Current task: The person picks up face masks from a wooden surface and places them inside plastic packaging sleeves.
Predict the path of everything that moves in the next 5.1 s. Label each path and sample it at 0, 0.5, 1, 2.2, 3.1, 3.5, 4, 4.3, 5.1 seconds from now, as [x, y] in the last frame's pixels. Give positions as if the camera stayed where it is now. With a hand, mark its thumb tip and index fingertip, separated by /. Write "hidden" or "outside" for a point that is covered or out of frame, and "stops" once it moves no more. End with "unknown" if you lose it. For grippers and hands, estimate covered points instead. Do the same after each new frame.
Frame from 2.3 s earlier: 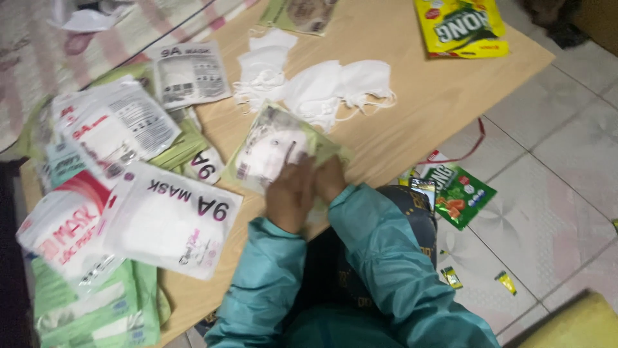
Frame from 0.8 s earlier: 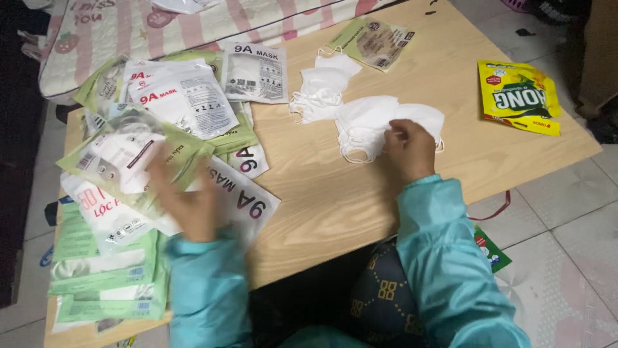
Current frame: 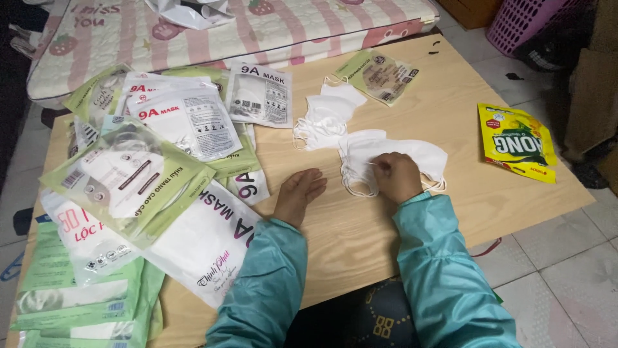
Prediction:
bunch of white face masks: [365, 155] [363, 154] [363, 155] [353, 153] [346, 162] [350, 156] [354, 164] [360, 169] hidden
left hand: [311, 172]/[318, 170] [320, 183]/[321, 174] [306, 172]/[311, 164] [301, 163]/[315, 166] [302, 164]/[313, 160] [310, 179]/[309, 164] [314, 180]/[305, 158] [303, 178]/[306, 168] [310, 177]/[300, 158]
right hand: [375, 166]/[374, 162] [336, 201]/[332, 197] [377, 160]/[401, 136] [379, 151]/[379, 140] [361, 162]/[360, 149] [371, 158]/[372, 144] [359, 164]/[359, 151] [372, 172]/[385, 154] [370, 157]/[378, 140]

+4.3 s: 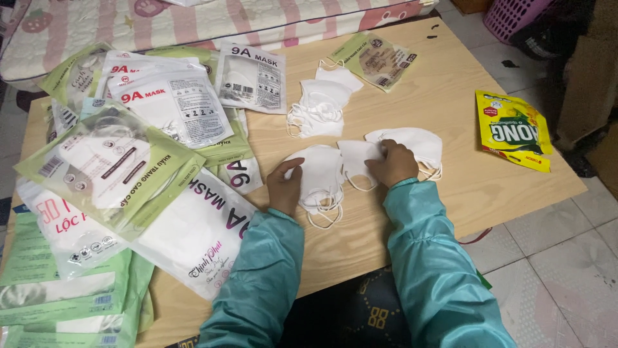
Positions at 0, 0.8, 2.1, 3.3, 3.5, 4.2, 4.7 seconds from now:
stack of white face masks: [317, 176] [323, 177] [329, 181] stops
small pile of white face masks: [415, 147] [415, 147] [401, 146] [397, 146] stops
left hand: [299, 168]/[302, 157] [306, 167]/[296, 147] [308, 167]/[302, 148] [310, 169]/[313, 160] [310, 169]/[313, 161] [311, 168]/[311, 156] [312, 170]/[316, 162]
right hand: [370, 161]/[383, 143] [369, 147]/[377, 129] [387, 152]/[393, 143] [401, 161]/[403, 152] [405, 148]/[408, 145] [392, 163]/[396, 147] [404, 156]/[404, 152]

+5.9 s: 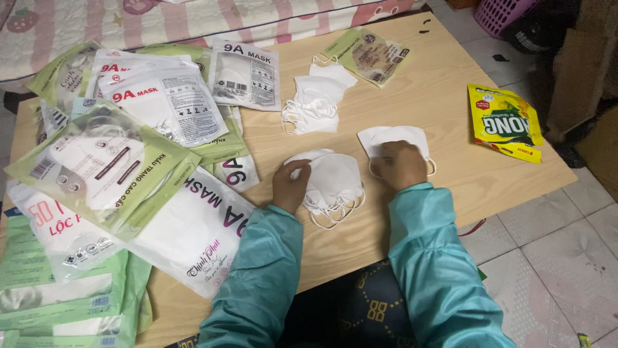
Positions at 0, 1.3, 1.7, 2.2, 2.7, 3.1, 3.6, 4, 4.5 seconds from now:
stack of white face masks: [331, 181] [333, 180] [331, 179] [322, 170] [266, 145] [314, 171] [324, 174] stops
small pile of white face masks: [391, 142] [381, 141] [356, 142] hidden hidden hidden hidden hidden hidden
fanned stack of white face masks: hidden hidden hidden hidden [326, 169] [378, 145] [380, 146] [386, 145] [379, 145]
left hand: [307, 165]/[309, 160] [309, 164]/[308, 172] [301, 151]/[310, 166] [290, 156]/[286, 150] [236, 160]/[229, 152] [284, 162]/[292, 155] [304, 170]/[310, 161] [305, 154]/[311, 160] [300, 167]/[299, 150]
right hand: [380, 159]/[382, 146] [383, 158]/[386, 147] [378, 147]/[372, 140] [367, 159]/[354, 146] [304, 205]/[297, 183] [362, 171]/[365, 156] [379, 162]/[379, 155] [350, 165]/[348, 158] [378, 167]/[381, 152]

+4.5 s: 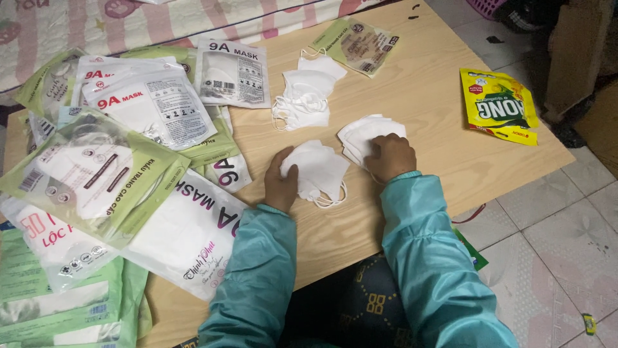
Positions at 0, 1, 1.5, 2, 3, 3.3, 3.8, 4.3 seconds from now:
left hand: [292, 164]/[290, 147] [296, 165]/[297, 151] [297, 168]/[300, 156] [297, 168]/[300, 156] [298, 167]/[301, 155] [299, 168]/[302, 158] [300, 168]/[303, 159] [301, 155]/[304, 159]
right hand: [371, 159]/[373, 144] [360, 164]/[366, 145] [363, 163]/[369, 149] [366, 165]/[368, 151] [371, 160]/[376, 145] [375, 155]/[375, 149] [370, 157]/[373, 147] [331, 166]/[332, 162]

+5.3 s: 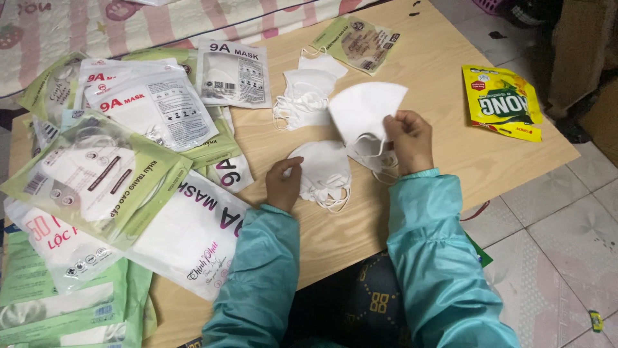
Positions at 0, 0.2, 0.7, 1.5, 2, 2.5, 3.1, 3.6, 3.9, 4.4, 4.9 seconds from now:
stack of white face masks: [322, 172] [321, 173] [321, 171] [322, 170] [322, 168] [323, 170] [316, 165] [313, 164] [317, 167] [313, 167] [281, 151]
fanned stack of white face masks: [375, 155] [375, 155] [370, 139] [380, 133] [369, 139] [372, 121] [351, 141] [351, 139] [384, 111] hidden hidden
left hand: [296, 166]/[302, 158] [294, 154]/[299, 158] [299, 164]/[295, 162] [296, 160]/[295, 159] [296, 158]/[298, 156] [296, 161]/[298, 154] [298, 160]/[298, 156] [294, 160]/[293, 148] [301, 165]/[296, 156] [297, 164]/[280, 142] [268, 155]/[271, 139]
right hand: [387, 118]/[387, 117] [345, 145]/[347, 141] [379, 145]/[400, 129] [341, 146]/[340, 136] [382, 144]/[395, 134] [388, 121]/[393, 117] [334, 169]/[339, 157] [346, 144]/[361, 121] [388, 124]/[394, 114] [319, 171]/[319, 149] [304, 187]/[300, 166]

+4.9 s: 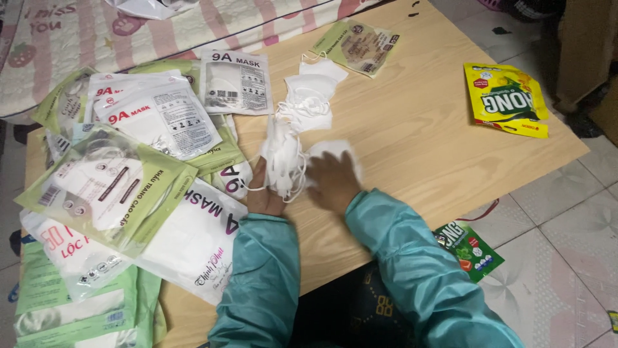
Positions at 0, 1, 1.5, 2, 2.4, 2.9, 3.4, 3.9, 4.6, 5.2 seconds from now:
stack of white face masks: [283, 155] [305, 158] [326, 194] [305, 173] [298, 173] [302, 175] [296, 173] [296, 176] [296, 175] [302, 174]
stack of white face masks: [333, 158] [394, 118] stops
loose pile of white face masks: [311, 95] [303, 85] [322, 130] [330, 133] [330, 134] [332, 130] [326, 139] [316, 133] [324, 137] [326, 128]
left hand: [270, 159]/[273, 144] [283, 161]/[287, 152] [318, 188]/[313, 154] [289, 168]/[278, 153] [278, 169]/[276, 161] [285, 164]/[281, 160] [276, 165]/[274, 159] [264, 149]/[275, 155] [276, 164]/[276, 161] [281, 163]/[279, 159]
right hand: [307, 189]/[303, 169] [288, 107]/[299, 90] [339, 135]/[344, 122] [331, 150]/[337, 126] [345, 126]/[347, 121] [310, 168]/[311, 156] [344, 145]/[344, 137] [333, 141]/[333, 138] [350, 138]/[343, 130] [326, 159]/[327, 138]

